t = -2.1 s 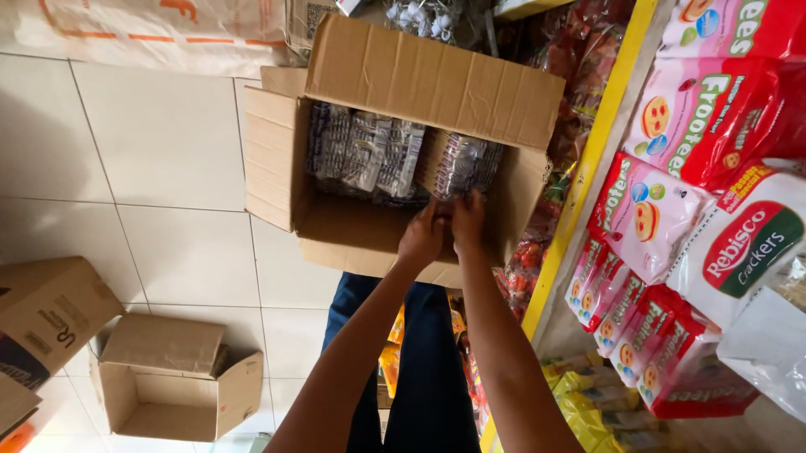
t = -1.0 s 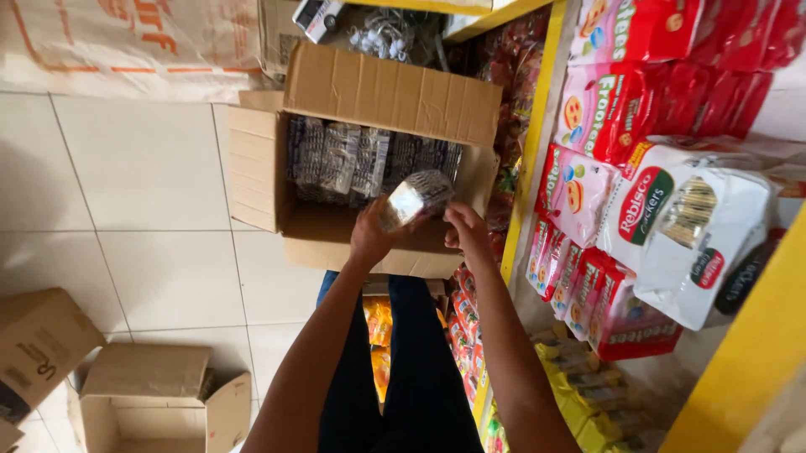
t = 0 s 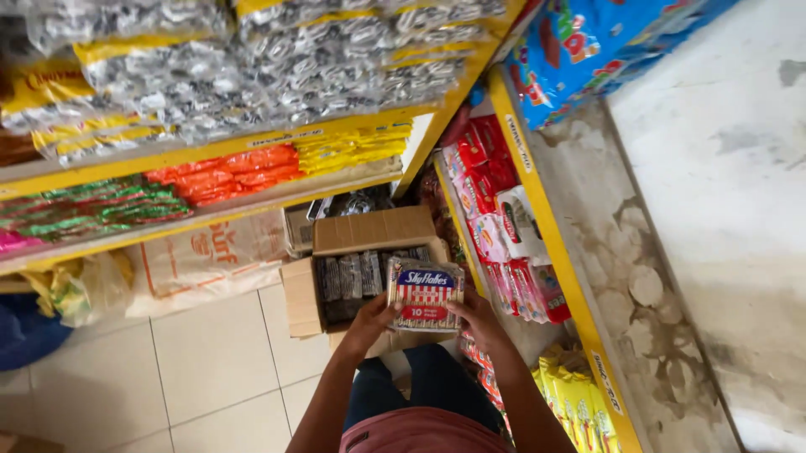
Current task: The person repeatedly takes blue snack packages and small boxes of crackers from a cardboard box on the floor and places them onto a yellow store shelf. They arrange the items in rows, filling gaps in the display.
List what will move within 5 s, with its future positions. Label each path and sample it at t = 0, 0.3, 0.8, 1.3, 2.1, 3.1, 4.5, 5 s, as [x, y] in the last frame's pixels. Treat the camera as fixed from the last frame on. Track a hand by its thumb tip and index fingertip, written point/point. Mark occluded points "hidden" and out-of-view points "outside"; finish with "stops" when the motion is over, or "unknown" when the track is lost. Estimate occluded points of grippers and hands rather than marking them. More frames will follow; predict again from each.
SkyFlakes cracker pack: [424, 296] [478, 278] [577, 201] [595, 168] [585, 151] [582, 147] [572, 133] [605, 154]
left hand: [398, 305]/[401, 295] [444, 291]/[446, 271] [556, 232]/[540, 217] [583, 198]/[561, 188] [538, 156]/[529, 134] [550, 176]/[543, 133] [542, 173]/[544, 152] [436, 246]/[435, 239]
right hand: [449, 304]/[446, 293] [505, 288]/[498, 275] [609, 205]/[596, 214] [625, 171]/[614, 177] [620, 200]/[607, 183] [590, 202]/[604, 186] [562, 181]/[573, 166] [515, 248]/[517, 231]

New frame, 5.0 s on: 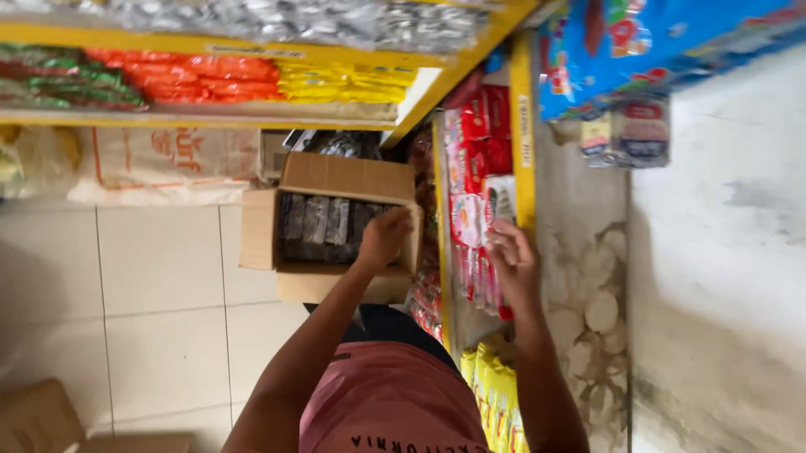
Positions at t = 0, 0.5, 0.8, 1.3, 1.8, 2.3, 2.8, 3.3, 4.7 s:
SkyFlakes cracker pack: [338, 221] [338, 221] [338, 221] [332, 233] [349, 239] [359, 237] [364, 246] [352, 268] [646, 173]
left hand: [409, 223]/[410, 214] [373, 285]/[369, 286] [370, 269]/[369, 269] [370, 267]/[361, 271] [376, 277]/[368, 262] [378, 271]/[367, 261] [371, 273]/[365, 259] [358, 288]/[352, 284] [597, 199]/[579, 178]
right hand: [491, 245]/[498, 226] [368, 257]/[368, 242] [359, 239]/[358, 221] [381, 241]/[381, 228] [399, 249]/[396, 244] [401, 258]/[398, 241] [406, 273]/[407, 267] [407, 289]/[410, 276] [664, 188]/[656, 177]

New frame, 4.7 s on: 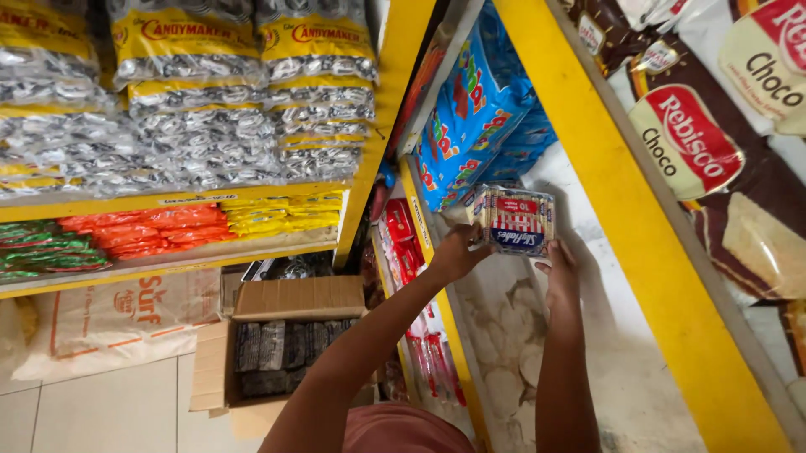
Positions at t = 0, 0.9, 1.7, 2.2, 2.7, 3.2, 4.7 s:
SkyFlakes cracker pack: [515, 221] [516, 189] [487, 208] stops
SkyFlakes cracker pack: [272, 345] [272, 345] [272, 345] [272, 345] [272, 345] [312, 339] [312, 351]
left hand: [494, 250]/[480, 237] [496, 223]/[484, 215] [476, 249]/[466, 224] [358, 341]/[349, 326] [324, 368]/[313, 371] [339, 373]/[325, 371] [326, 381]/[321, 389]
right hand: [554, 243]/[550, 237] [526, 228]/[540, 207] [494, 253]/[523, 226] [368, 333]/[376, 306] [324, 339]/[322, 321] [343, 335]/[339, 320] [367, 362]/[363, 348]

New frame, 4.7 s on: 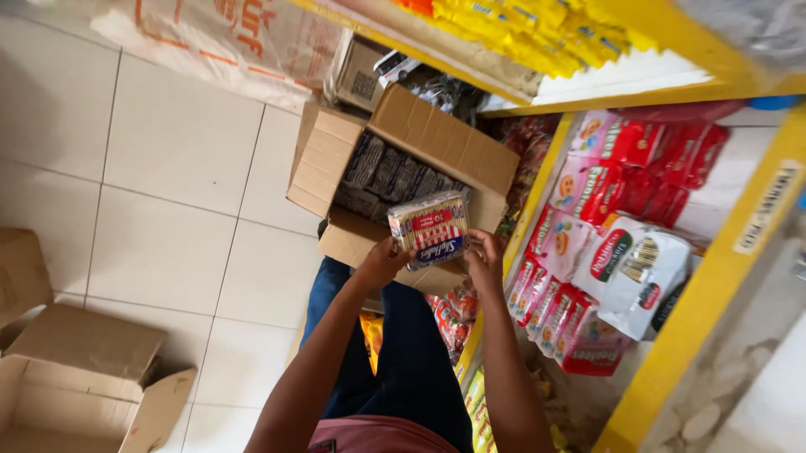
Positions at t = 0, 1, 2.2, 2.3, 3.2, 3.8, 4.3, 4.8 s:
SkyFlakes cracker pack: [429, 230] [619, 379] outside outside outside outside outside outside
left hand: [413, 251]/[401, 253] [507, 331]/[485, 308] outside outside outside outside [596, 266]/[581, 230] [398, 219]/[374, 210]
right hand: [468, 251]/[469, 232] [572, 334]/[598, 308] outside outside outside outside [668, 286]/[742, 280] [407, 216]/[421, 186]

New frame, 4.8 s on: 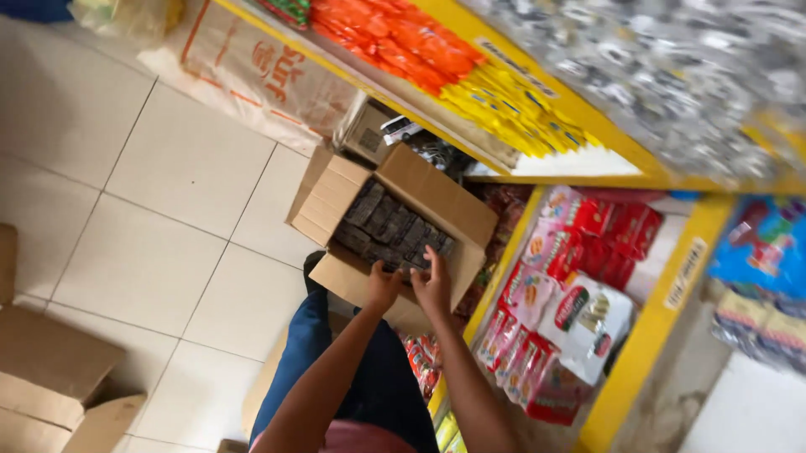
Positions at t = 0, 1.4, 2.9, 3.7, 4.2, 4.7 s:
SkyFlakes cracker pack: [365, 204] [381, 209] [439, 265] [705, 432] outside outside
left hand: [402, 269]/[381, 258] [389, 247]/[373, 234] [403, 284]/[405, 263] [602, 408]/[617, 374] outside outside
right hand: [413, 268]/[428, 243] [403, 223]/[409, 207] [460, 299]/[467, 294] [652, 428]/[668, 430] outside outside

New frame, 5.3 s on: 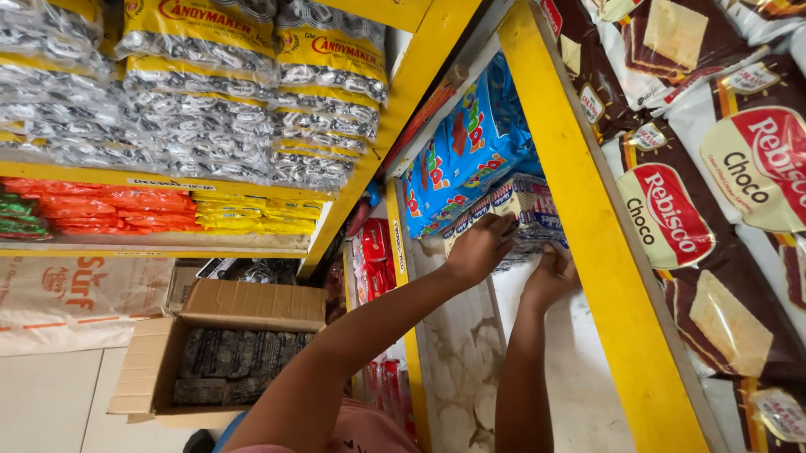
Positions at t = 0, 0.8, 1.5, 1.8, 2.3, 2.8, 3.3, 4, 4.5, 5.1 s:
SkyFlakes cracker pack: [526, 211] [537, 213] [558, 242] stops
SkyFlakes cracker pack: hidden hidden hidden hidden [247, 359] [260, 348] [258, 344] [262, 349] [262, 338] [248, 325]
left hand: [512, 244]/[513, 216] [513, 245]/[517, 221] [345, 351]/[340, 345] [295, 381]/[294, 377] [253, 364]/[243, 363] [258, 357]/[248, 360] [225, 377]/[218, 375] [249, 353]/[243, 348] [253, 353]/[245, 347] [229, 348]/[226, 345]
right hand: [551, 248]/[574, 241] [538, 264]/[558, 245] [362, 338]/[366, 326] [303, 363]/[302, 352] [278, 376]/[281, 368] [283, 373]/[280, 364] [280, 360]/[279, 354] [288, 359]/[287, 358] [294, 351]/[295, 352] [291, 343]/[292, 342]

